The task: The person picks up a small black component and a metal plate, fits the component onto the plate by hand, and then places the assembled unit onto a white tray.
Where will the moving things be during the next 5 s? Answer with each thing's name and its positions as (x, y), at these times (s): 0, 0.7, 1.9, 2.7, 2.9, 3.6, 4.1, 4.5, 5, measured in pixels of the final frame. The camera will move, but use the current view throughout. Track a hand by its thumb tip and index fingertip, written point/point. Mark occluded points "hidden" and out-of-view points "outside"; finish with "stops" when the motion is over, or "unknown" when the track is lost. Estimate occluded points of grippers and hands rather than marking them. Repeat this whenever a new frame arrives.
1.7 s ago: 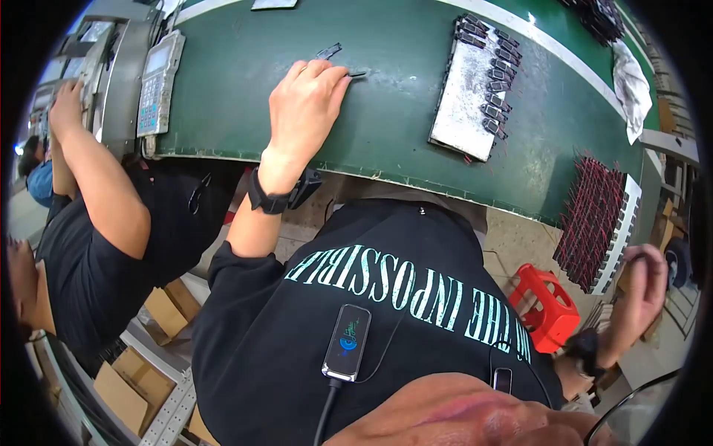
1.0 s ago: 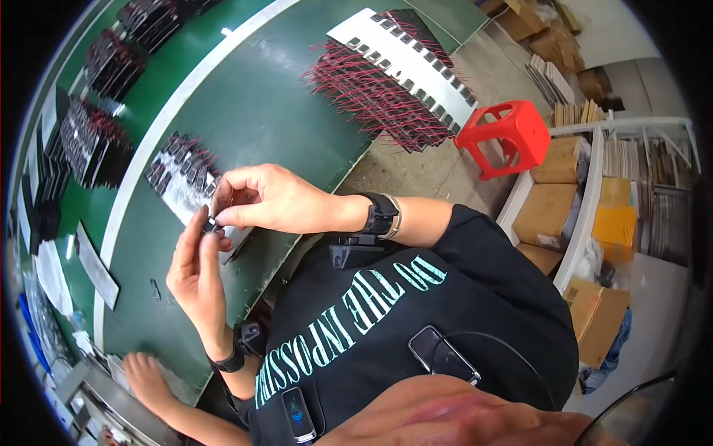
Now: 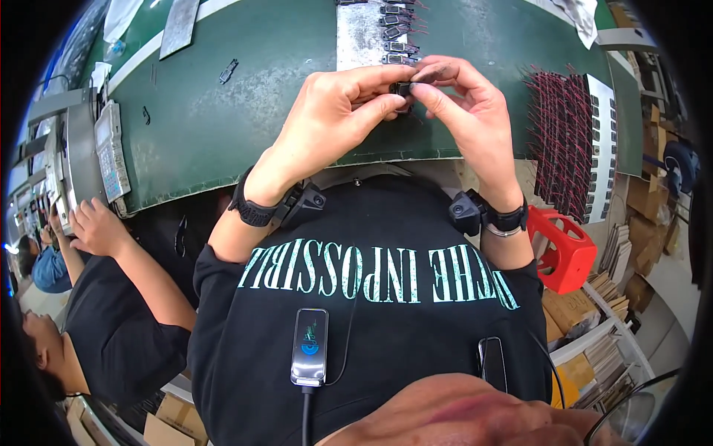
small black plastic component: (402, 89) (401, 96) hidden (398, 70) stops
small black plastic component: (228, 71) (228, 71) hidden (231, 75) (228, 76) (255, 52) (311, 53) (385, 82) (390, 93)
small metal plate: hidden hidden hidden hidden hidden (605, 111) (654, 141) (396, 84) (393, 93)
left hand: (396, 101)/(405, 74) (390, 106)/(404, 68) (315, 5)/(307, 11) (221, 82)/(216, 74) (229, 84)/(225, 77) (247, 64)/(243, 49) (297, 72)/(291, 47) (375, 97)/(381, 71) (382, 103)/(389, 79)
right hand: (421, 87)/(420, 75) (410, 98)/(406, 87) (634, 146)/(631, 128) (623, 112)/(622, 100) (619, 116)/(620, 104) (609, 119)/(607, 109) (651, 150)/(653, 134) (411, 96)/(407, 77) (406, 98)/(401, 82)

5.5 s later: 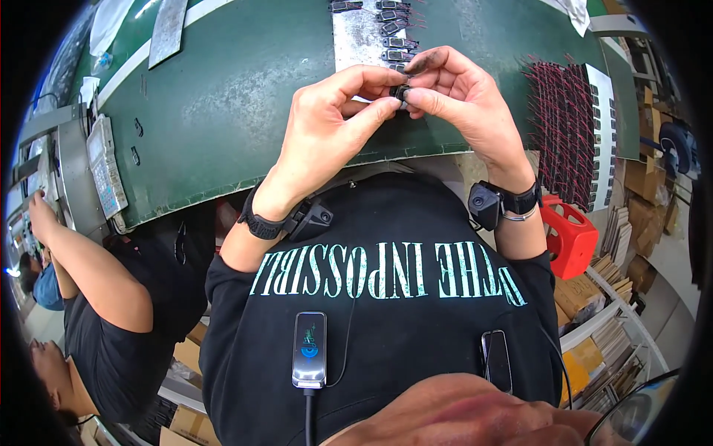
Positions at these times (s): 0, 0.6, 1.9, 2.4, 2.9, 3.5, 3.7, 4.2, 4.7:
small black plastic component: (401, 94) (380, 65) (397, 66) (388, 60) stops
small black plastic component: (135, 155) (135, 155) (135, 155) (135, 155) (161, 136) (202, 110) (219, 102) (232, 105) (311, 76)
small black plastic component: hidden hidden (395, 29) (344, 17) (336, 23) stops
left hand: (388, 103)/(393, 78) (353, 67)/(356, 57) (378, 32)/(393, 24) (328, 26)/(341, 12) (166, 112)/(133, 117) (217, 99)/(221, 78) (217, 110)/(220, 89) (233, 110)/(225, 96) (303, 95)/(298, 70)
right hand: (412, 94)/(407, 68) (402, 98)/(397, 71) (411, 74)/(407, 62) (404, 70)/(398, 54) (457, 92)/(450, 77) (634, 165)/(636, 148) (614, 112)/(612, 98) (628, 113)/(626, 104) (434, 111)/(427, 95)

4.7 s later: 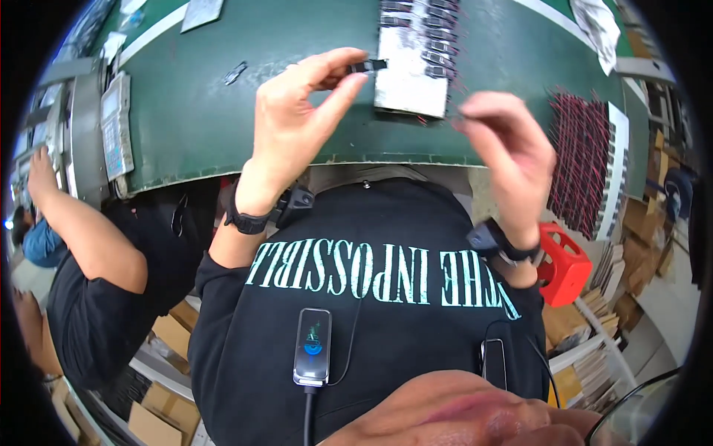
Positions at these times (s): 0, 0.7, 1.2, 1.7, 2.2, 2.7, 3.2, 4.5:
small black plastic component: (235, 74) (235, 74) (235, 74) (235, 74) (235, 74) (214, 83) (274, 25) (431, 98)
small black plastic component: (367, 67) (438, 100) (436, 110) (449, 101) (439, 80) stops
small metal plate: (458, 118) (430, 98) (429, 108) hidden hidden hidden hidden hidden
small metal plate: hidden hidden hidden hidden hidden hidden (620, 147) (432, 98)
left hand: (354, 83)/(354, 59) (418, 107)/(425, 84) (418, 114)/(427, 95) (410, 107)/(417, 86) (354, 83)/(357, 68) (213, 87)/(205, 80) (263, 39)/(267, 27) (419, 111)/(427, 78)
right hand: (476, 124)/(474, 108) (444, 101)/(439, 90) (436, 110)/(431, 87) (452, 111)/(452, 95) (455, 93)/(450, 77) (620, 189)/(624, 169) (624, 160)/(625, 145) (454, 112)/(450, 94)

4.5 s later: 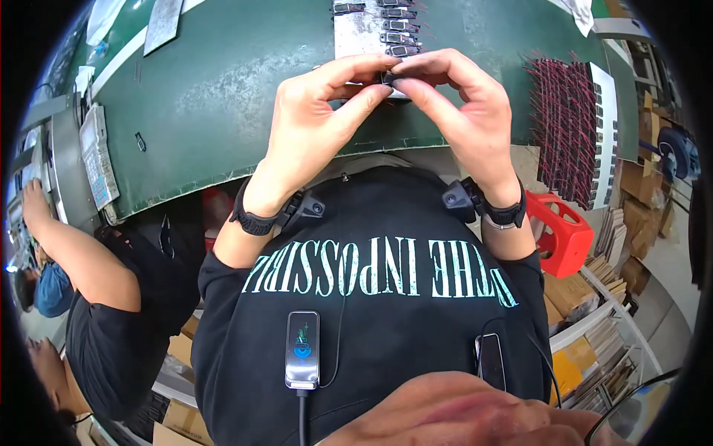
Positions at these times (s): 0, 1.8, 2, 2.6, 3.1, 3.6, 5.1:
small black plastic component: (140, 142) (140, 142) (140, 142) (170, 101) (208, 62) (317, 56) (369, 88)
small metal plate: hidden hidden hidden hidden (611, 125) (611, 131) (374, 86)
left hand: (381, 93)/(385, 60) (339, 86)/(344, 67) (314, 89)/(317, 72) (142, 147)/(138, 153) (197, 72)/(192, 58) (308, 71)/(303, 44) (356, 94)/(364, 87)
right hand: (416, 89)/(409, 71) (408, 85)/(406, 73) (409, 83)/(402, 70) (457, 113)/(448, 90) (619, 141)/(619, 125) (615, 137)/(613, 129) (388, 95)/(386, 85)

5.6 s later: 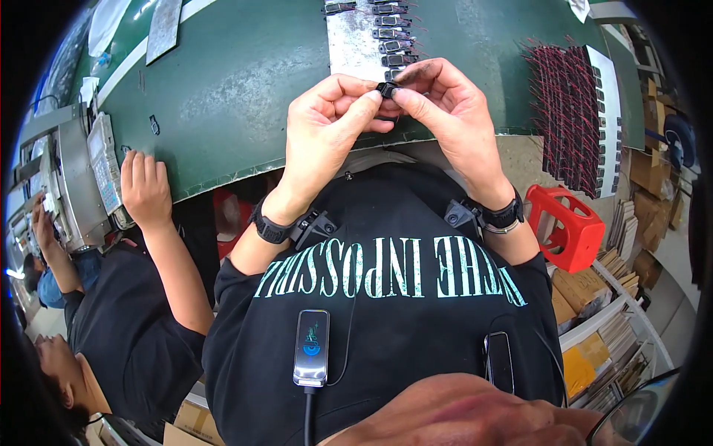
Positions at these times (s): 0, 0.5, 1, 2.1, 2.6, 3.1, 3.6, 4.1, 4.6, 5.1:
small black plastic component: (387, 89) (383, 92) (388, 95) (391, 154) (387, 128) (367, 118) (354, 100) (333, 32) (337, 8) (313, 20)
left hand: (373, 93)/(379, 88) (370, 88)/(377, 92) (371, 90)/(380, 95) (375, 152)/(370, 151) (368, 128)/(364, 128) (349, 120)/(345, 122) (337, 104)/(335, 106) (318, 37)/(318, 47) (332, 12)/(325, 29) (331, 12)/outside
right hand: (400, 94)/(397, 78) (399, 99)/(400, 89) (401, 94)/(397, 88) (407, 148)/(394, 130) (406, 118)/(395, 76) (397, 80)/(396, 38) (388, 39)/outside (412, 28)/outside (441, 53)/(441, 26) (442, 53)/(441, 29)

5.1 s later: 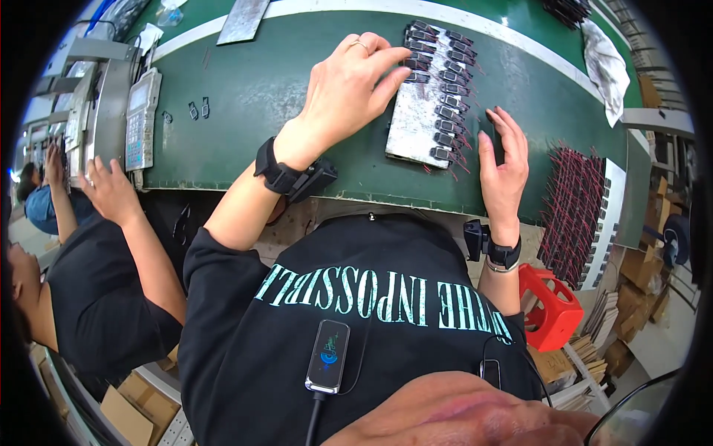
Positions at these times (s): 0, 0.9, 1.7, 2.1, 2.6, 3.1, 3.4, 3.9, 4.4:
small black plastic component: (167, 117) (167, 117) (232, 109) (282, 107) (288, 114) (272, 112) (362, 112) (387, 127) (395, 140)
small metal plate: hidden hidden (621, 223) (624, 221) (628, 219) (631, 217) (501, 195) (397, 128) (402, 138)
left hand: (408, 72)/(405, 52) (237, 82)/(207, 68) (279, 111)/(279, 77) (280, 107)/(279, 96) (289, 118)/(286, 106) (274, 117)/(270, 105) (354, 119)/(358, 98) (383, 138)/(395, 110) (394, 148)/(405, 122)

